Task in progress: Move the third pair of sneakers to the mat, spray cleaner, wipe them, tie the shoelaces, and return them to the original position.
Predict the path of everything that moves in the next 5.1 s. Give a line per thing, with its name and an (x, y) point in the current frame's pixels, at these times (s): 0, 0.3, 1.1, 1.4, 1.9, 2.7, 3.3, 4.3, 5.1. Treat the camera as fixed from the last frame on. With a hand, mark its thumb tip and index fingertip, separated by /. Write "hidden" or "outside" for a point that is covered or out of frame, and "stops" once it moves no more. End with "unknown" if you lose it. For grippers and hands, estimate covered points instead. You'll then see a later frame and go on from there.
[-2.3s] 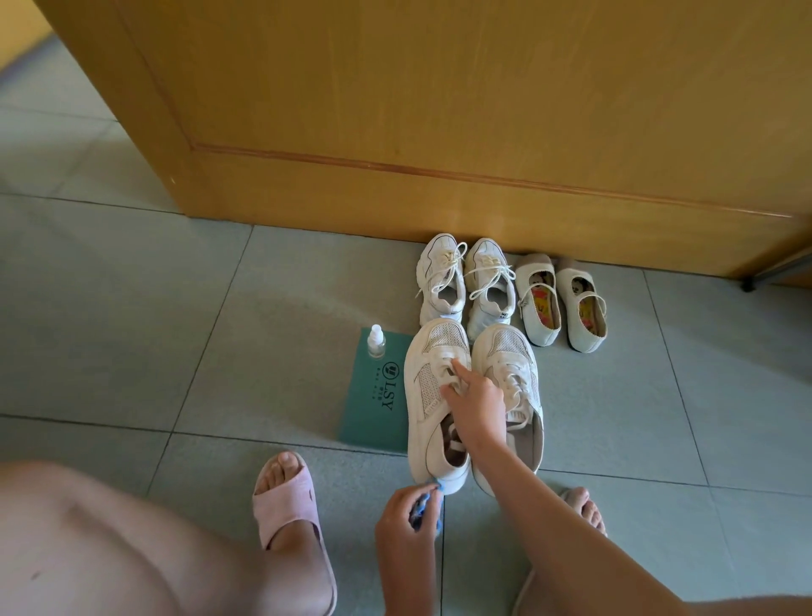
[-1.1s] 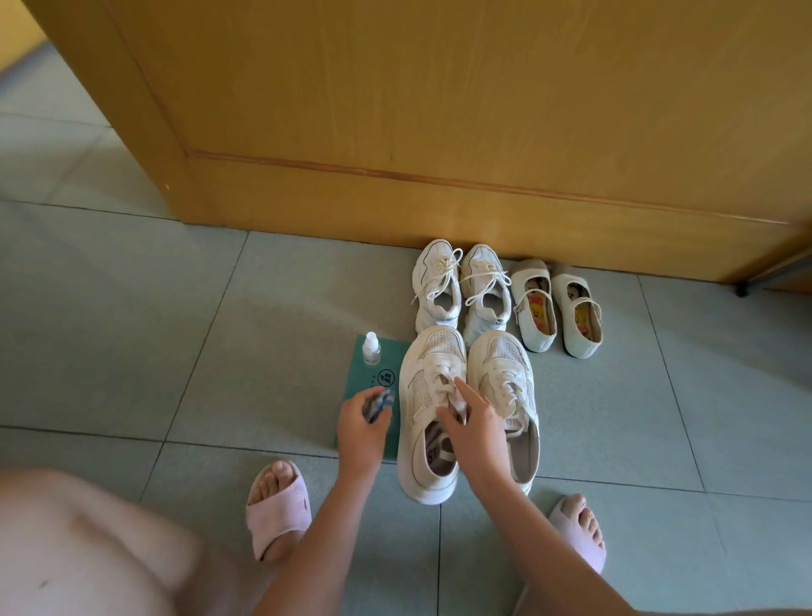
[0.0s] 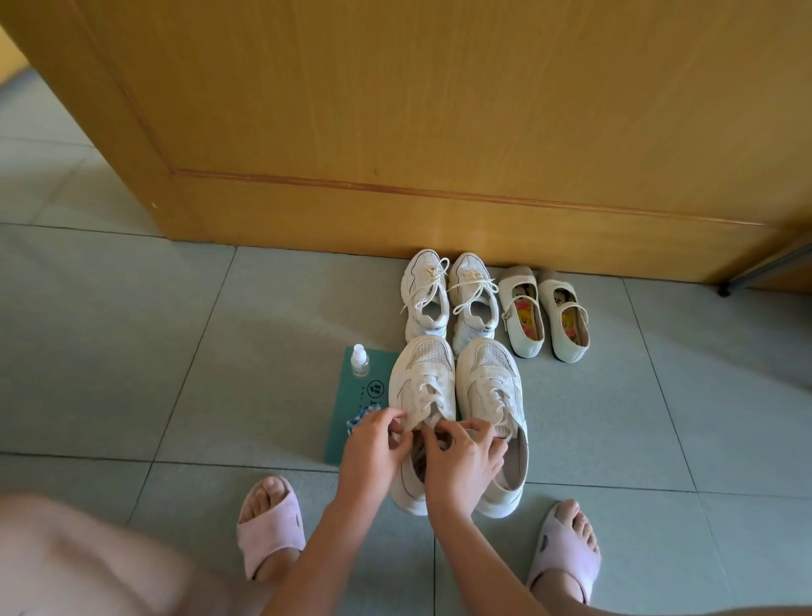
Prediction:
left hand: (413, 428)/(406, 410) (415, 422)/(413, 393) (427, 379)/(436, 401) (419, 378)/(429, 385) (448, 379)/(449, 403) (435, 387)/(439, 380) (437, 393)/(432, 384) (410, 383)/(412, 389) (423, 408)/(415, 410)
right hand: (424, 427)/(436, 427) (437, 407)/(428, 415) (454, 374)/(470, 402) (431, 386)/(436, 403) (445, 355)/(431, 367) (449, 390)/(434, 382) (437, 388)/(441, 385) (459, 392)/(457, 395) (460, 404)/(460, 403)

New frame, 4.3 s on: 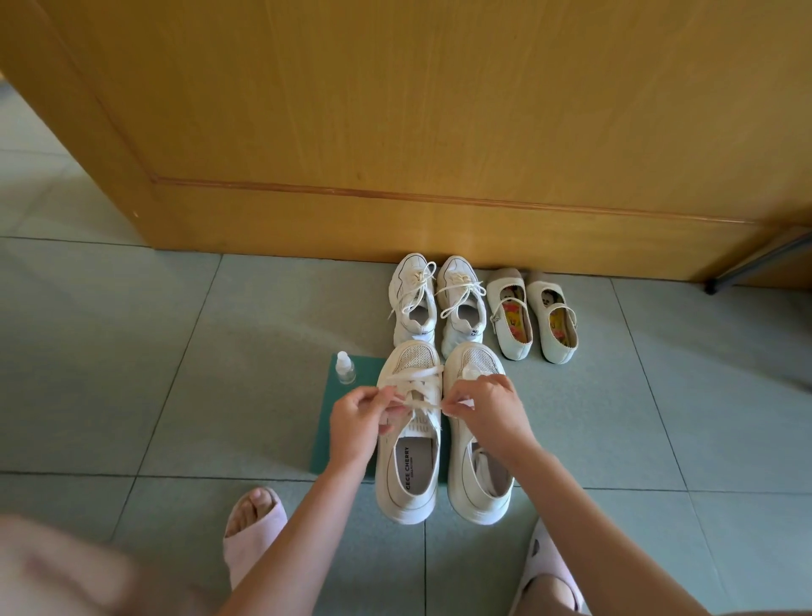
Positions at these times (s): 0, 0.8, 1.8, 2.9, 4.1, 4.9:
left hand: (394, 390)/(396, 396) (407, 415)/(400, 417) (426, 393)/(431, 411) (414, 383)/(427, 387) (419, 400)/(426, 392) (384, 386)/(398, 387)
right hand: (444, 398)/(442, 401) (445, 411)/(445, 409) (413, 375)/(422, 386) (418, 398)/(422, 401) (431, 396)/(419, 389) (467, 410)/(454, 404)

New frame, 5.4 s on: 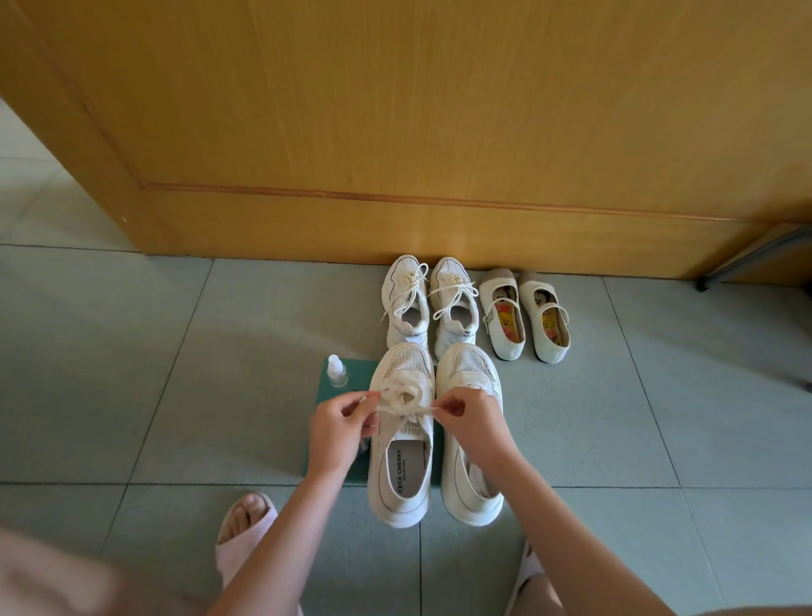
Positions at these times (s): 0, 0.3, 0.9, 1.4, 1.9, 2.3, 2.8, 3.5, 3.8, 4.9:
left hand: (374, 398)/(378, 394) (371, 404)/(372, 394) (368, 405)/(371, 407) (470, 422)/(474, 409) (462, 433)/(465, 418) (459, 431)/(464, 414) (471, 426)/(477, 410) (475, 391)/(486, 409) (472, 381)/(479, 399) (490, 401)/(495, 402)
right hand: (436, 408)/(432, 406) (447, 411)/(443, 424) (446, 410)/(443, 419) (497, 420)/(499, 429) (471, 448)/(487, 439) (474, 424)/(477, 429) (492, 414)/(474, 436) (539, 367)/(555, 362) (482, 398)/(516, 435) (492, 396)/(483, 398)

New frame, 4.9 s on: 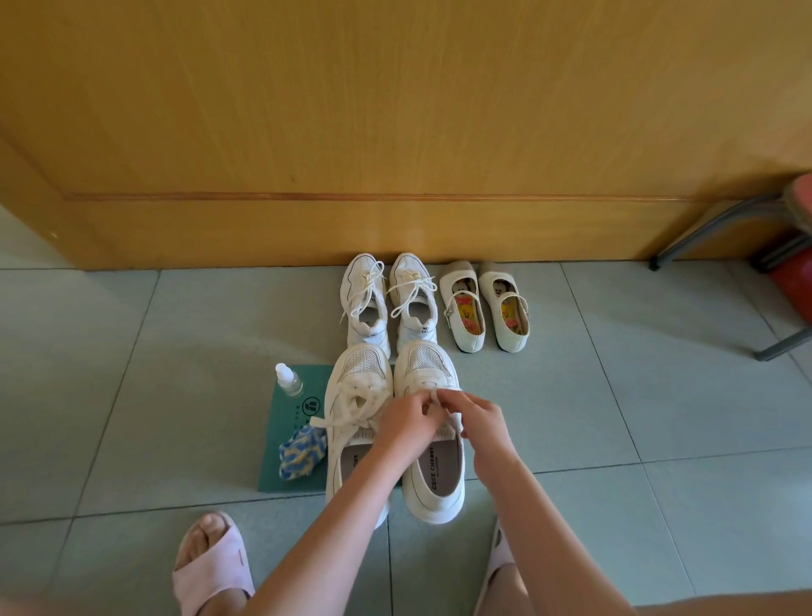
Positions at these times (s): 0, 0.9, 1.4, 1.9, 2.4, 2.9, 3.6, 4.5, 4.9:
left hand: (442, 398)/(449, 398) (446, 383)/(443, 395) (438, 385)/(439, 378) (444, 394)/(442, 382) (440, 395)/(435, 384) (421, 388)/(418, 393) (433, 417)/(424, 391) (429, 376)/(446, 376) (446, 394)/(456, 402)
right hand: (443, 393)/(434, 395) (448, 392)/(456, 405) (462, 401)/(434, 390) (437, 394)/(441, 388) (495, 400)/(463, 384) (464, 405)/(467, 409) (456, 409)/(459, 414) (438, 397)/(442, 397) (430, 382)/(439, 384)

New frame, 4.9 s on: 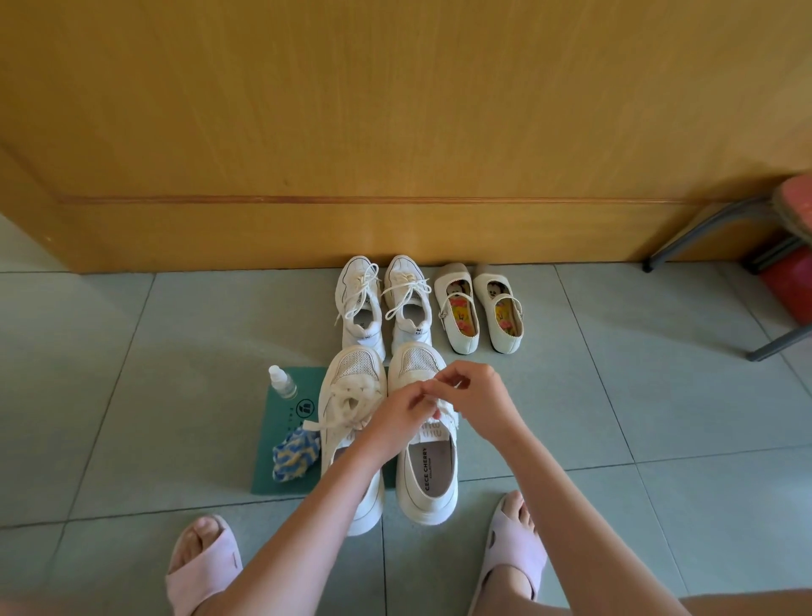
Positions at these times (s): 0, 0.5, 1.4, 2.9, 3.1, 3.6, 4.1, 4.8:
left hand: (438, 395)/(448, 403) (434, 385)/(436, 414) (433, 401)/(432, 392) (425, 401)/(429, 388) (427, 400)/(432, 388) (430, 403)/(434, 395) (429, 399)/(425, 399) (390, 401)/(388, 403)
right hand: (422, 384)/(431, 386) (438, 391)/(437, 388) (437, 405)/(425, 398) (427, 405)/(431, 410) (429, 408)/(432, 412) (441, 398)/(432, 388) (439, 401)/(440, 407) (466, 417)/(470, 422)

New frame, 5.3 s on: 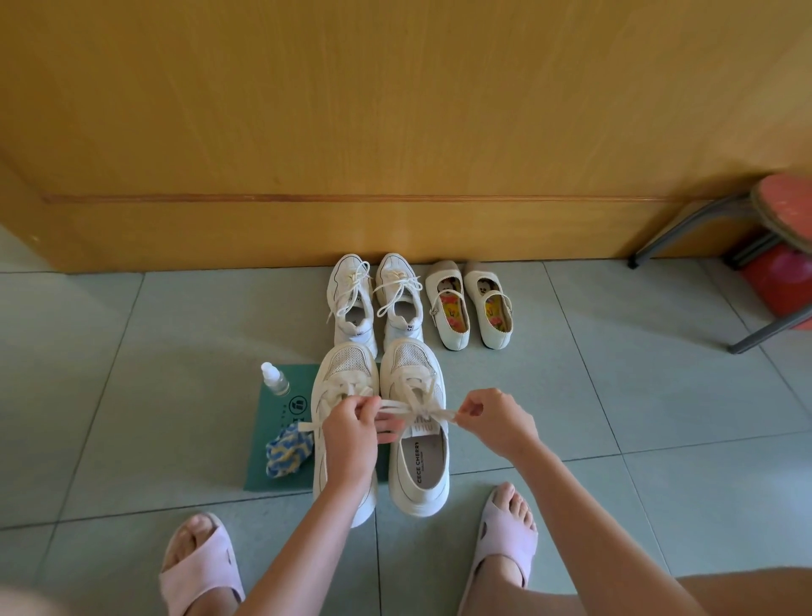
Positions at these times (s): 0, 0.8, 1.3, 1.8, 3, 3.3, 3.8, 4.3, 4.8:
white mesh-toe sneaker: (337, 406) (337, 406) (331, 427) (327, 421) (207, 257) (168, 245) (187, 284) (209, 287) (214, 284)
white mesh-toe sneaker: (416, 425) (415, 427) (413, 423) (414, 425) (344, 276) (291, 269) (282, 303) (295, 308) (296, 307)
left hand: (375, 398)/(383, 402) (378, 404)/(366, 403) (383, 428)/(318, 393) (377, 432)/(310, 397) (273, 266)/(220, 244) (225, 264)/(180, 246) (236, 308)/(190, 293) (259, 312)/(219, 299) (263, 309)/(223, 293)
right hand: (454, 411)/(460, 418) (444, 402)/(457, 387) (384, 427)/(441, 399) (401, 427)/(436, 403) (331, 282)/(368, 255) (278, 273)/(309, 250) (272, 304)/(300, 284) (282, 308)/(315, 288) (282, 307)/(314, 289)

